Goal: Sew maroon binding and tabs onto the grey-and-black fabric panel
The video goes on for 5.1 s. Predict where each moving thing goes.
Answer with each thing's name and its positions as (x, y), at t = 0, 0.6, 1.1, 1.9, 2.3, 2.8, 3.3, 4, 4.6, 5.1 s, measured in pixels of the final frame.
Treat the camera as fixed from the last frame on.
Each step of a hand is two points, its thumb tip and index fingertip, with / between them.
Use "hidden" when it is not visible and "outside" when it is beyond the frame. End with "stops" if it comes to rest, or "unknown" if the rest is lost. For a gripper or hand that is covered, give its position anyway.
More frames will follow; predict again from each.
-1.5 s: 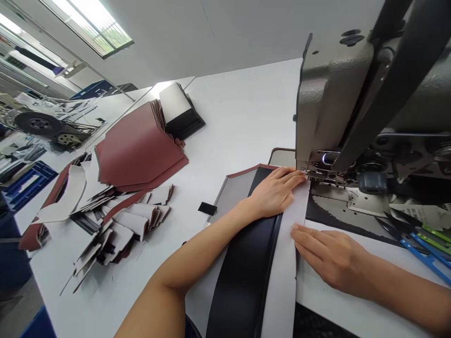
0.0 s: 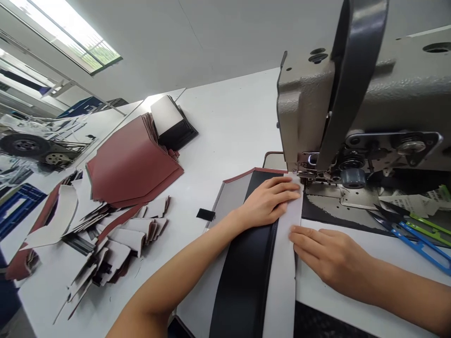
grey, black and maroon fabric panel: (247, 258) (250, 255) (250, 237) (250, 232) (253, 220) (258, 195) (258, 196) (261, 192) (265, 169) (265, 172)
left hand: (287, 202)/(300, 199) (287, 211)/(299, 200) (288, 202)/(299, 197) (283, 241)/(296, 227) (286, 226)/(299, 215) (290, 195)/(301, 189) (289, 212)/(300, 206) (281, 216)/(300, 208) (284, 183)/(295, 180) (286, 216)/(296, 211)
right hand: (307, 250)/(295, 251) (311, 273)/(295, 270) (310, 250)/(294, 241) (307, 289)/(292, 282) (314, 268)/(296, 261) (304, 239)/(298, 230) (308, 288)/(292, 279) (315, 272)/(298, 269) (314, 243)/(298, 232) (315, 246)/(296, 235)

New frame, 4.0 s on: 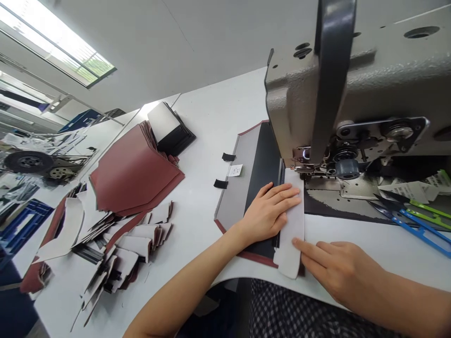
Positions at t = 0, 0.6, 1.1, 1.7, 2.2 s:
grey, black and maroon fabric panel: (261, 190) (263, 166) (263, 169) (261, 161) (262, 159)
left hand: (283, 212)/(301, 203) (283, 180)/(294, 176) (287, 211)/(297, 206) (287, 198)/(298, 193) (289, 204)/(300, 200)
right hand: (318, 264)/(302, 262) (316, 236)/(300, 226) (317, 239)/(298, 229) (310, 216)/(307, 217) (316, 210)/(305, 210)

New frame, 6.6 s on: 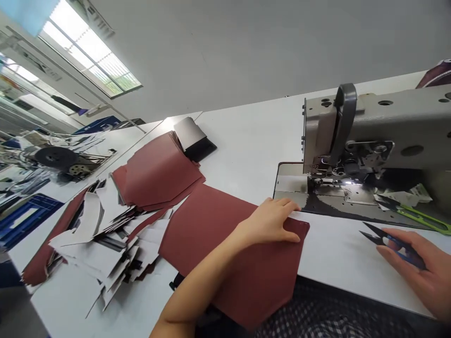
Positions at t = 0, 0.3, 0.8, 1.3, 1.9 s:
blue thread snips: (393, 245) (345, 244) (320, 229) (321, 227) (307, 223)
left hand: (298, 238)/(299, 214) (297, 231)/(300, 219) (297, 221)/(295, 222) (286, 223)/(288, 217) (289, 216)/(286, 217)
right hand: (383, 250)/(386, 234) (338, 249)/(340, 235) (314, 232)/(321, 227) (315, 228)/(323, 224) (299, 225)/(309, 222)

